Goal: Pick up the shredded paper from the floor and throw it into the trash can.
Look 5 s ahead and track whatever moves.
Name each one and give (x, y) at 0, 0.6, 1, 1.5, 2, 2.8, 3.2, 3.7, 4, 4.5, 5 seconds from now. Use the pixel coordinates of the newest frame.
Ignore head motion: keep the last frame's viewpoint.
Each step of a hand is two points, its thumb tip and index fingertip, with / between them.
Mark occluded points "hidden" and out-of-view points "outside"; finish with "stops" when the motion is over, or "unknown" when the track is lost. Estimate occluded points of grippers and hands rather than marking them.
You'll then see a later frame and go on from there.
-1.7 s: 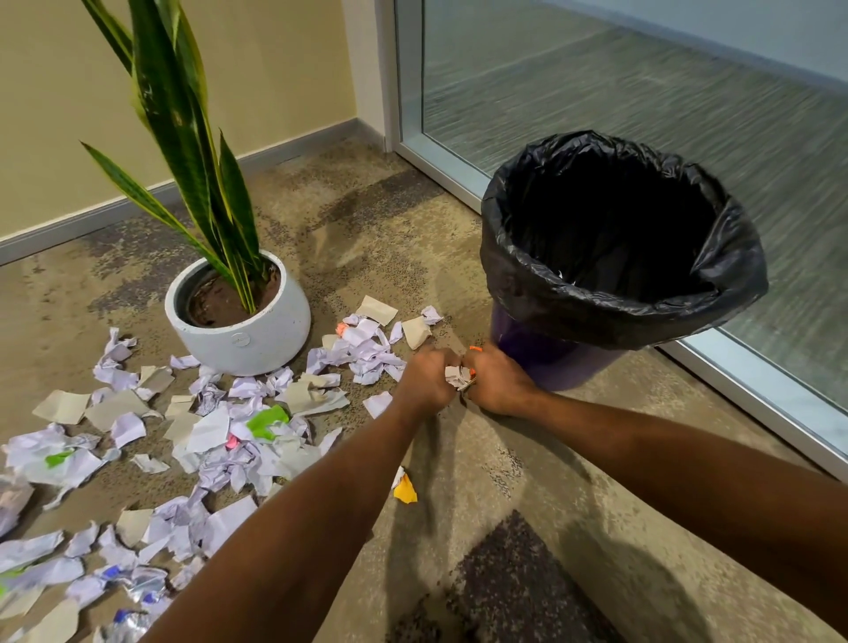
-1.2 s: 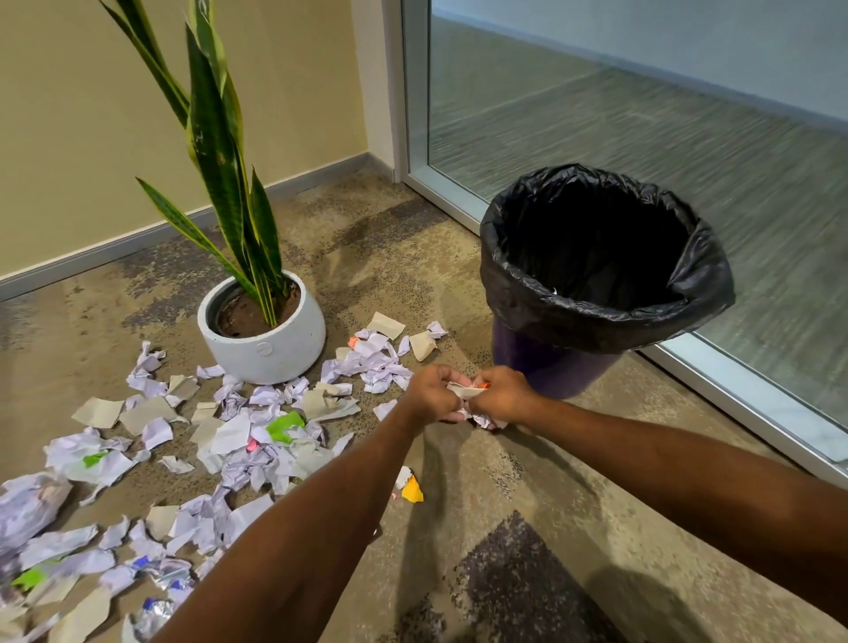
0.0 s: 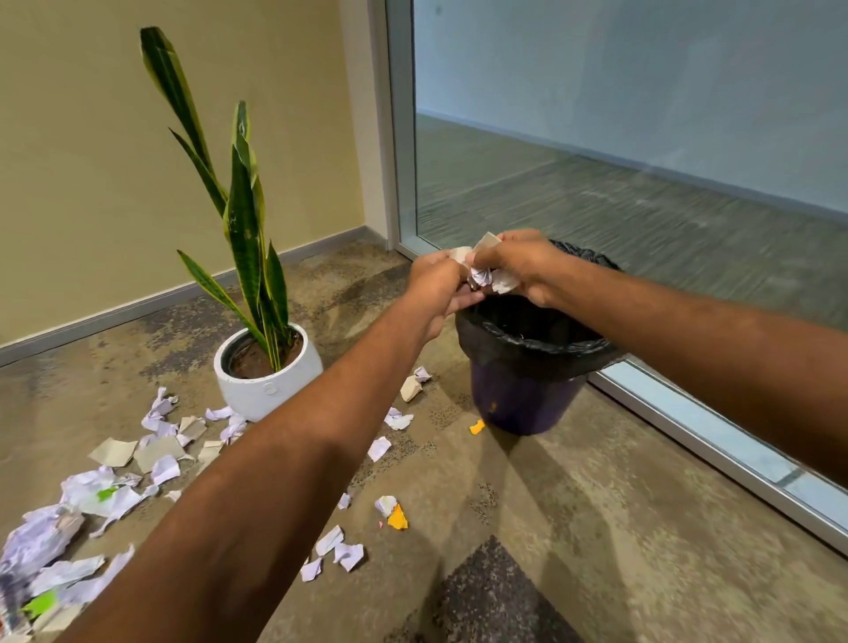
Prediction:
small orange paper scrap: (477, 427) (477, 427) (477, 427) (469, 439) (463, 448) hidden hidden hidden hidden hidden hidden
bunch of yellow and white paper scraps: (392, 513) (392, 513) (392, 513) (392, 513) (392, 513) (363, 544) (364, 532) (391, 427) (417, 343) (535, 295) hidden
left hand: (471, 280)/(479, 264) (486, 282)/(496, 278) (429, 321)/(442, 316) (405, 445)/(410, 443) (345, 520)/(356, 500) (348, 564)/(350, 540) (354, 553)/(357, 539) (374, 457)/(380, 440) (407, 360)/(407, 351) (502, 294)/(506, 280) (447, 319)/(449, 302)
right hand: (475, 270)/(480, 258) (520, 284)/(522, 282) (453, 311)/(447, 307) (471, 432)/(462, 419) (477, 454)/(463, 444) (376, 582)/(369, 522) (358, 563)/(355, 529) (375, 447)/(381, 423) (405, 358)/(412, 335) (522, 280)/(522, 276) (495, 296)/(491, 290)

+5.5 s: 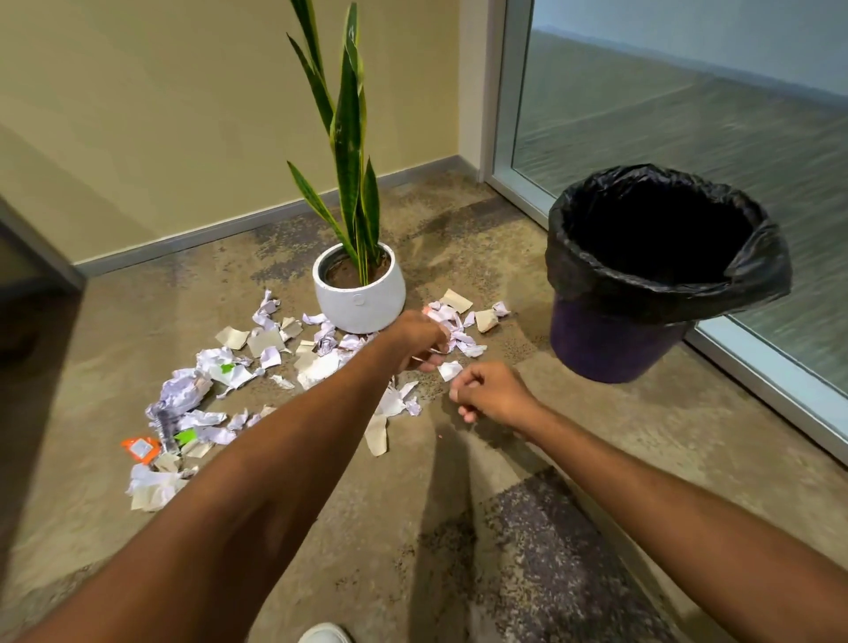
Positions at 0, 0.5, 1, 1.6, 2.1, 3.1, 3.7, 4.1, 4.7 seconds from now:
bunch of crumpled white paper scraps: (466, 338) (466, 338) (466, 338) (466, 338) (466, 338) (456, 331) (455, 343) (455, 350) (489, 309)
left hand: (439, 346)/(446, 343) (427, 399)/(428, 404) (422, 401)/(418, 407) (450, 369)/(454, 371) (468, 361)/(475, 362) (453, 368)/(435, 343) (451, 356)/(453, 338) (453, 373)/(454, 363) (491, 334)/(495, 322)
right hand: (462, 399)/(459, 398) (445, 436)/(447, 440) (449, 425)/(444, 434) (549, 243)/(541, 237) (647, 219)/(634, 212) (488, 359)/(488, 295) (466, 375)/(455, 332) (456, 378)/(452, 355) (487, 340)/(483, 310)

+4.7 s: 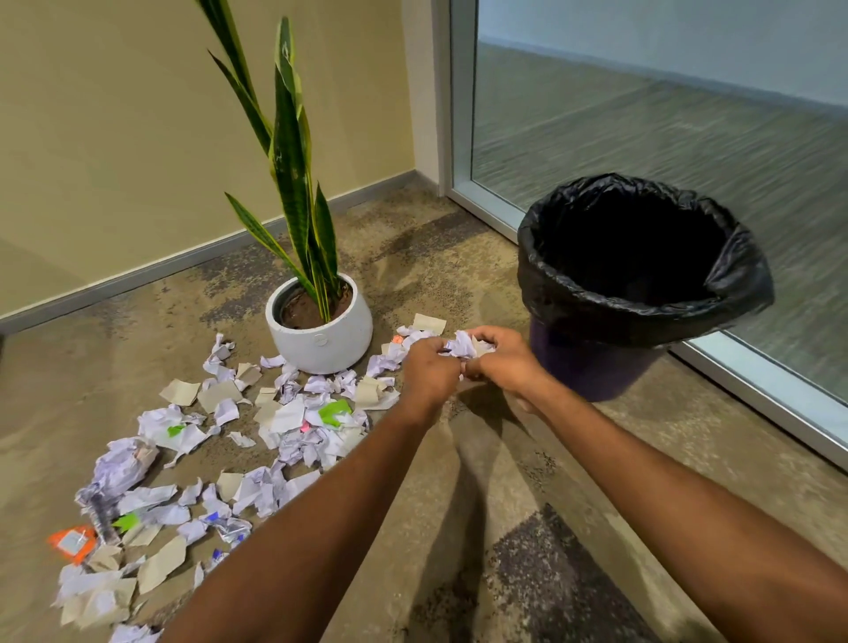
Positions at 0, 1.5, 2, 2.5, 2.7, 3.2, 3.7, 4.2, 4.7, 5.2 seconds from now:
tiny white paper scrap: hidden hidden (441, 399) (441, 399) (441, 399) (442, 402) (445, 366) (524, 228) (608, 294) hidden
left hand: (469, 370)/(473, 355) (595, 216)/(593, 219) (475, 269)/(489, 264) (395, 349)/(404, 346) (387, 370)/(397, 362) (393, 374)/(401, 370) (395, 372)/(402, 367) (420, 357)/(425, 354) (425, 351)/(431, 347) (394, 362)/(387, 339)
right hand: (466, 375)/(458, 342) (617, 241)/(622, 220) (517, 262)/(513, 252) (450, 383)/(442, 381) (456, 398)/(442, 397) (456, 399)/(443, 403) (455, 370)/(448, 373) (538, 228)/(533, 222) (621, 243)/(611, 236) (475, 253)/(474, 243)

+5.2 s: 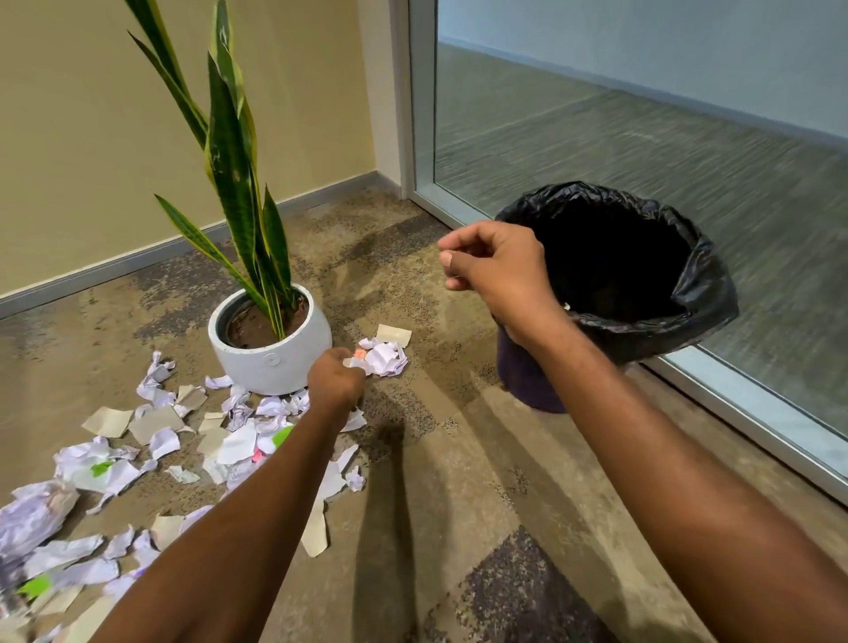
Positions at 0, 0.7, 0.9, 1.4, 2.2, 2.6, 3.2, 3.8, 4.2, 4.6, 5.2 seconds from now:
bunch of white, beige and orange paper scraps: (382, 353) (378, 351) (379, 352) (376, 357) (407, 375) (404, 295) (556, 223) hidden hidden hidden hidden
small white paper scrap: hidden hidden hidden hidden hidden (402, 401) (402, 401) (402, 401) (402, 401) (402, 401) (363, 392)
left hand: (356, 381)/(348, 355) (380, 373)/(364, 350) (377, 369)/(362, 348) (378, 358)/(374, 364) (407, 389)/(405, 364) (405, 319)/(399, 283) (554, 233)/(559, 211) (557, 180)/(557, 209) (416, 269)/(431, 273) (295, 398)/(304, 395) (287, 496)/(288, 482)
right hand: (439, 267)/(437, 257) (392, 388)/(381, 320) (388, 384)/(376, 331) (375, 377)/(369, 347) (414, 394)/(406, 364) (416, 321)/(408, 288) (555, 240)/(555, 220) (586, 216)/(580, 210) (445, 279)/(436, 272) (400, 388)/(395, 387) (377, 396)/(360, 392)

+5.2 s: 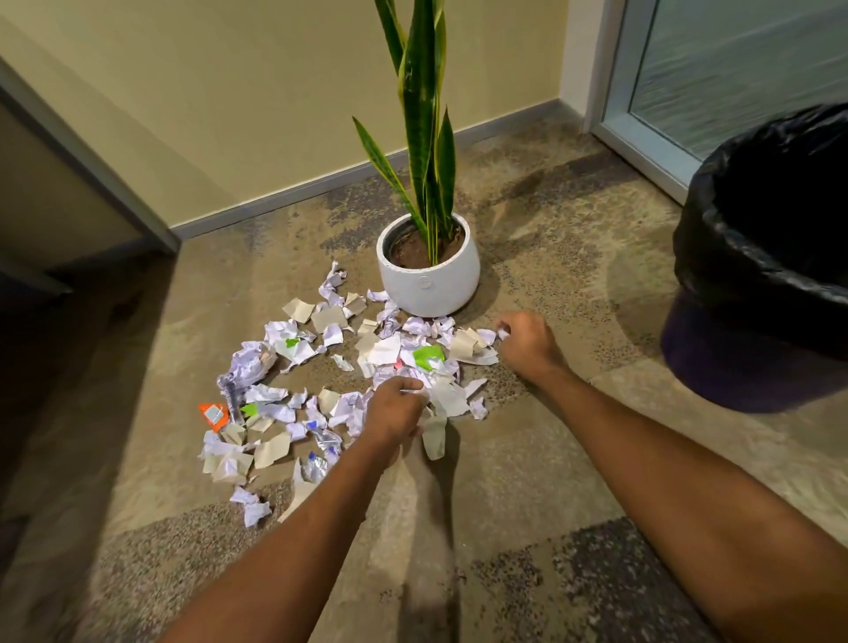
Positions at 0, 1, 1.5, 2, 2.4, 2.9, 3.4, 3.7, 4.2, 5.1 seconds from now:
bunch of white and beige paper pieces: (453, 382) (452, 416) (468, 417) (529, 307) (743, 173) outside hidden hidden hidden hidden
bunch of white paper scraps with green bit: (401, 377) (401, 377) (401, 377) (401, 377) (401, 377) (401, 377) (401, 377) (401, 377) (420, 408) (412, 414)
left hand: (420, 404)/(422, 393) (453, 443)/(444, 417) (485, 439)/(484, 414) (544, 343)/(545, 298) (740, 238)/(755, 188) outside/(815, 152) (646, 252)/(661, 220) (484, 341)/(490, 322) (387, 453)/(389, 422) (413, 456)/(408, 415)
right hand: (516, 339)/(499, 332) (478, 422)/(474, 405) (481, 431)/(470, 406) (552, 332)/(536, 304) (743, 231)/(740, 191) outside (721, 214)/(706, 194) (537, 298)/(525, 291) (443, 437)/(459, 373) (415, 442)/(411, 404)

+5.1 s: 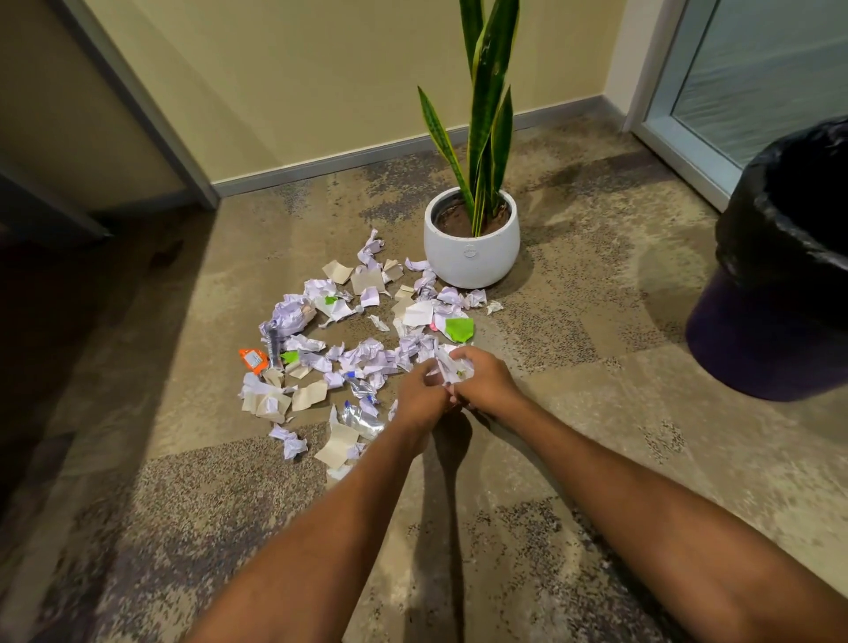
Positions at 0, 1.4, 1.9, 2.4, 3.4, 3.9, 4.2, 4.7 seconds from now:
bunch of white paper scraps with green bit: (450, 369) hidden outside hidden hidden hidden hidden hidden
left hand: (450, 405)/(447, 369) (758, 216)/(768, 128) outside (764, 231)/(797, 196) (341, 451)/(295, 424) (369, 469)/(345, 423) (376, 446)/(373, 410) (363, 475)/(350, 406)
right hand: (451, 395)/(449, 361) (765, 186)/(794, 116) outside outside (426, 423)/(445, 367) (399, 469)/(407, 377) (382, 480)/(385, 391) (380, 482)/(391, 389)

